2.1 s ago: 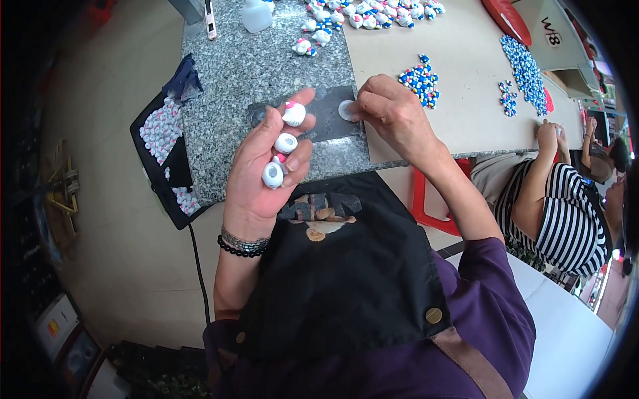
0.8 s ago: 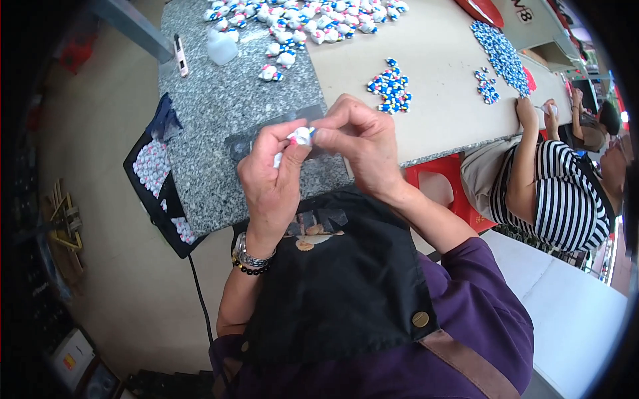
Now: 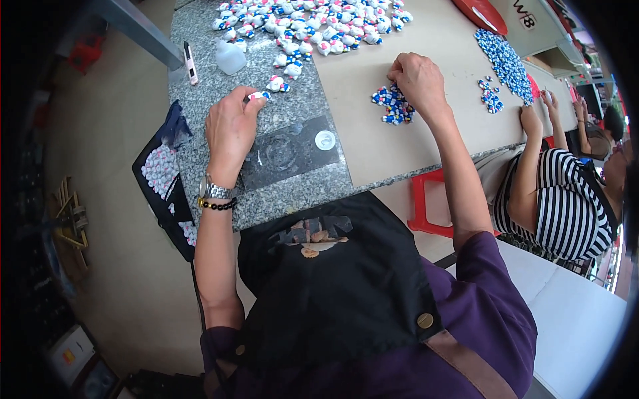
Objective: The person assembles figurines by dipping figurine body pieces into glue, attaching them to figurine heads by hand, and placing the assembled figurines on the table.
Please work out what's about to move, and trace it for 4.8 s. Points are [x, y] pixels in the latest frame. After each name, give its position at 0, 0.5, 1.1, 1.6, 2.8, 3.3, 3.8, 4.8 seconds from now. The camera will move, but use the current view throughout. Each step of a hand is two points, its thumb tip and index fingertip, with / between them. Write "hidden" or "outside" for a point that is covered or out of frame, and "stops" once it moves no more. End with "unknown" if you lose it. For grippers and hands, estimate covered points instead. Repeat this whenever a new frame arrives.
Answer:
white figurine head: hidden [240, 127] [270, 147] [266, 170] [298, 157] [293, 150] [236, 105] [238, 110]
white figurine head: hidden [240, 140] [270, 171] [270, 192] hidden hidden hidden [265, 162]
white figurine head: [253, 151] [233, 155] [265, 189] [264, 212] hidden [271, 168] [268, 179] [263, 198]
blue figurine body: hidden [362, 81] [344, 118] [327, 139] [315, 151] [306, 150] [287, 137] [247, 112]
left hand: [260, 101]/[250, 95] [220, 116]/[234, 108] [251, 141]/[273, 125] [257, 161]/[278, 145] [299, 157]/[307, 144] [299, 155]/[297, 143] [242, 104]/[235, 105] [237, 156]/[278, 152]
right hand: [396, 72]/[398, 68] [361, 84]/[355, 73] [344, 118]/[335, 114] [337, 141]/[333, 134] [317, 154]/[320, 147] [311, 155]/[304, 138] [382, 99]/[383, 96] [339, 131]/[336, 122]

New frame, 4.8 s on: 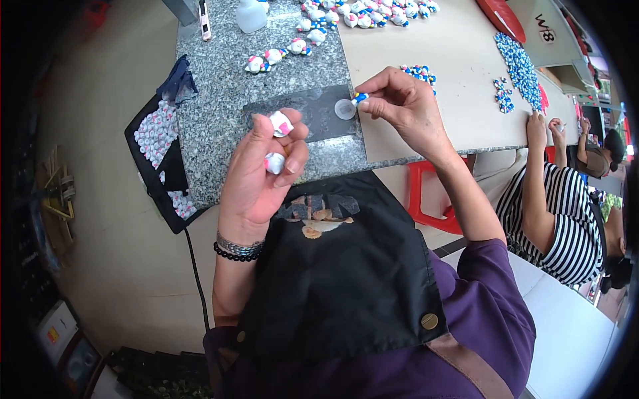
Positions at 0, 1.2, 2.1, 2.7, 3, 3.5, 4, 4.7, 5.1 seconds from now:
white figurine head: [281, 124] [283, 135] [318, 118] [314, 111] [223, 81] [240, 59] [248, 58] stops
white figurine head: [274, 163] [275, 178] [310, 164] hidden hidden hidden [270, 118] [282, 127] [298, 119]
blue figurine body: [360, 99] hidden [336, 112] [331, 111] [235, 78] [252, 57] [259, 53] stops
blue figurine body: hidden hidden hidden hidden [407, 71] [374, 82] [367, 95] [357, 100] [351, 104]
left hand: [250, 112]/[296, 115] [267, 133]/[289, 126] [317, 119]/[320, 110] [316, 114]/[312, 99] [229, 82]/[225, 77] [252, 59]/[238, 54] [269, 122]/[270, 99] [272, 130]/[281, 100] [288, 121]/[296, 98]
right hand: [362, 103]/[360, 93] [360, 110]/[356, 107] [342, 112]/[342, 109] [334, 118]/[335, 100] [407, 75]/[409, 65] [374, 90]/[364, 75] [370, 97]/[366, 80] [354, 117]/[346, 110] [362, 99]/[363, 89]

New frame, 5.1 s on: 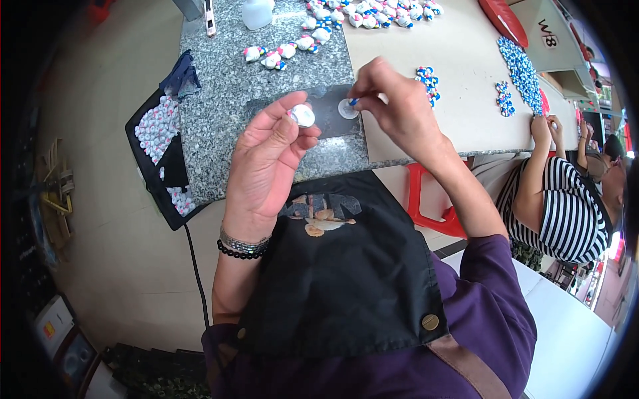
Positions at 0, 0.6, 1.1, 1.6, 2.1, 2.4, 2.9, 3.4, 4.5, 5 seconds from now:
white figurine head: [302, 116] [336, 112] [336, 113] [360, 57] [365, 49] stops
blue figurine body: [354, 102] [356, 107] [350, 114] [388, 56] [388, 44] [384, 45] [378, 47] stops
blue figurine body: hidden hidden hidden hidden hidden hidden hidden hidden [416, 102] [392, 101]
left hand: [292, 118]/[300, 95] [330, 115]/[331, 99] [342, 120]/[332, 107] [343, 106]/[313, 64] [208, 232]/[208, 238] [239, 166]/[236, 166] [238, 193]/[235, 179] [246, 66]/[247, 52] [184, 173]/[186, 164] [194, 236]/[210, 238]
right hand: [364, 98]/[366, 88] [364, 100]/[392, 81] [349, 115]/[377, 96] [391, 60]/[401, 37] [395, 41]/[396, 29] [446, 60]/[447, 43] [437, 101]/[435, 91] [406, 110]/[409, 106] [425, 101]/[415, 93] [400, 99]/[393, 93]

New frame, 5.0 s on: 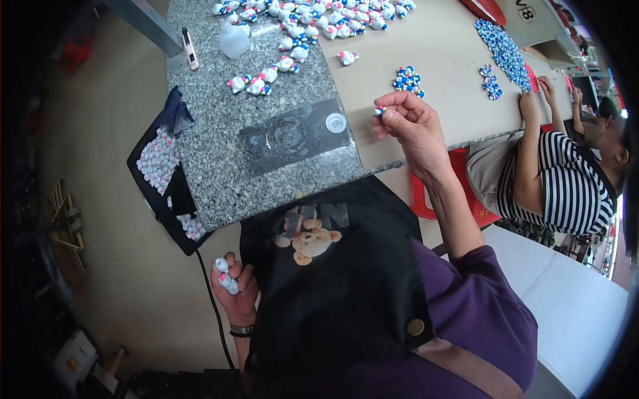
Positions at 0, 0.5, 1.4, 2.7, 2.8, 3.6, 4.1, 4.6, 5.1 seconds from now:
blue figurine body: [379, 111] [373, 122] [350, 121] [330, 146] [330, 147] [297, 87] stops
handful of white figurine heads: [227, 277] [249, 242] [288, 204] [296, 164] [296, 162] [279, 146] [268, 136] [282, 179] [278, 177]
white figurine head: hidden [246, 218] [289, 172] [317, 147] [318, 147] [287, 84] stops
blue figurine body: hidden hidden hidden hidden hidden hidden [374, 99] [356, 116] [349, 118]
white figurine head: hidden hidden hidden hidden hidden hidden [284, 111] [287, 151] [288, 149]
left hand: [211, 259]/[227, 260] [226, 219]/[251, 207] [268, 171]/[293, 161] [319, 149]/[316, 146] [324, 149]/[313, 148] [293, 89]/[283, 77] [277, 122]/[282, 97] [258, 140]/[289, 134] [281, 151]/[291, 135]
right hand: [386, 108]/[379, 102] [380, 115]/[369, 114] [355, 122]/[349, 113] [333, 148]/[330, 136] [332, 154]/[329, 140] [402, 89]/[402, 89] [369, 100]/[359, 99] [355, 122]/[352, 114] [354, 126]/[349, 123]

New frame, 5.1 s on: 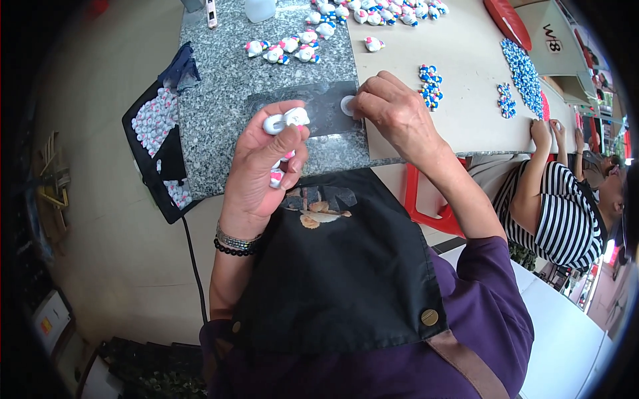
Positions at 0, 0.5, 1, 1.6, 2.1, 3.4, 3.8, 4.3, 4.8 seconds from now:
handful of white figurine heads: [279, 148] [291, 125] [315, 124] [323, 58] hidden [325, 138] [321, 149] [332, 131] [293, 138]
blue figurine body: [363, 99] [355, 99] [349, 79] [342, 57] hidden hidden hidden [344, 51] [344, 51]
white figurine head: [297, 118] [317, 114] [333, 118] [340, 53] hidden [338, 43] stops
blue figurine body: hidden hidden hidden hidden hidden [330, 103] [327, 113] [364, 87] [363, 103]
white figurine head: hidden hidden hidden hidden hidden hidden hidden [340, 106] [298, 107]
left hand: [287, 119]/[300, 106] [317, 119]/[316, 106] [331, 123]/[329, 107] [337, 64]/[336, 48] [314, 62]/[314, 55] [338, 97]/[339, 106] [334, 101]/[335, 116] [332, 86]/[363, 93] [272, 92]/[310, 98]
right hand: [365, 110]/[361, 105] [357, 106]/[358, 96] [345, 120]/[349, 111] [435, 51]/[432, 36] [414, 77]/[414, 76] [356, 110]/[356, 92] [351, 119]/[350, 101] [383, 83]/[371, 76] [376, 101]/[374, 89]

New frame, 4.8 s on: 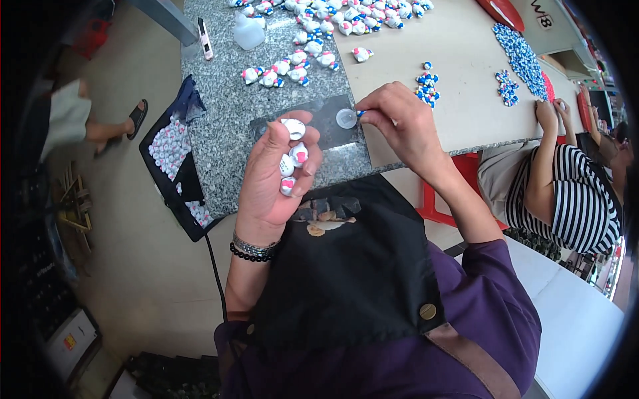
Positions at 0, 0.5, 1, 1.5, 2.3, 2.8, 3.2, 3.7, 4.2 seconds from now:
handful of white figurine heads: [293, 158] [295, 166] [311, 164] [315, 179] [297, 135] [287, 109] [297, 143] [295, 153] [279, 167]
blue figurine body: [360, 114] [356, 110] [351, 106] [337, 135] [327, 99] [320, 77] stops
white figurine head: [294, 129] [298, 135] [316, 128] [324, 134] [311, 74] [313, 69] stops
blue figurine body: [427, 66] [427, 66] [427, 66] [427, 66] [425, 65] [413, 54] [364, 89] [366, 99] hidden
left hand: [268, 119]/[305, 118] [276, 131]/[304, 126] [301, 126]/[324, 122] [330, 139]/[325, 133] [323, 79]/[305, 73] [297, 89]/[304, 68] [272, 100]/[321, 104] [279, 107]/[316, 101] [266, 126]/[295, 121]
right hand: [369, 111]/[365, 100] [360, 123]/[351, 116] [355, 107]/[351, 102] [340, 140]/[343, 124] [433, 70]/[434, 63] [414, 57]/[404, 52] [372, 81]/[360, 80] [373, 90]/[361, 91] [365, 117]/[356, 112]

